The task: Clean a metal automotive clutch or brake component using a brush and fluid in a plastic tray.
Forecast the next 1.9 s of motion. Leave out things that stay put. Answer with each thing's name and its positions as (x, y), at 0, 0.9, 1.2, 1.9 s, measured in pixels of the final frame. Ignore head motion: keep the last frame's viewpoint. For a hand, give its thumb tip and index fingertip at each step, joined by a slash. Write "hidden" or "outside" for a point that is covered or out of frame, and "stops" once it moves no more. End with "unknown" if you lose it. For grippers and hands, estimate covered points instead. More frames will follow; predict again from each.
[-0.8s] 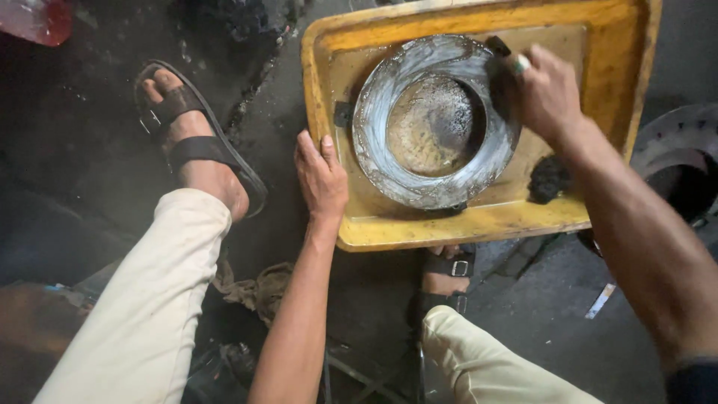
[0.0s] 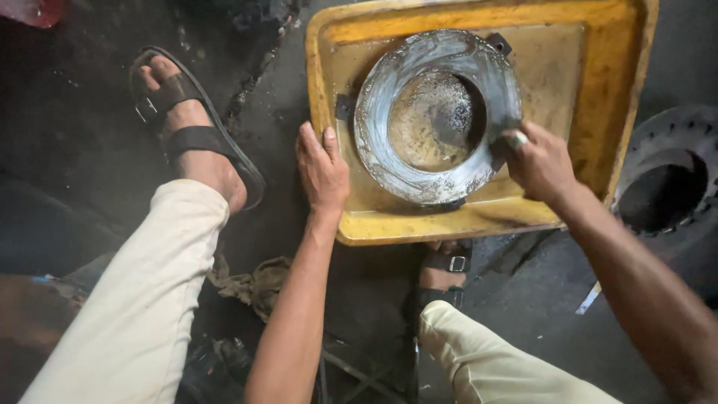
small dark scrubbing pad: (501, 148) (511, 99) (513, 145) (526, 85)
right hand: (500, 145)/(499, 133) (505, 92)/(512, 83) (516, 140)/(509, 135) (518, 87)/(515, 83)

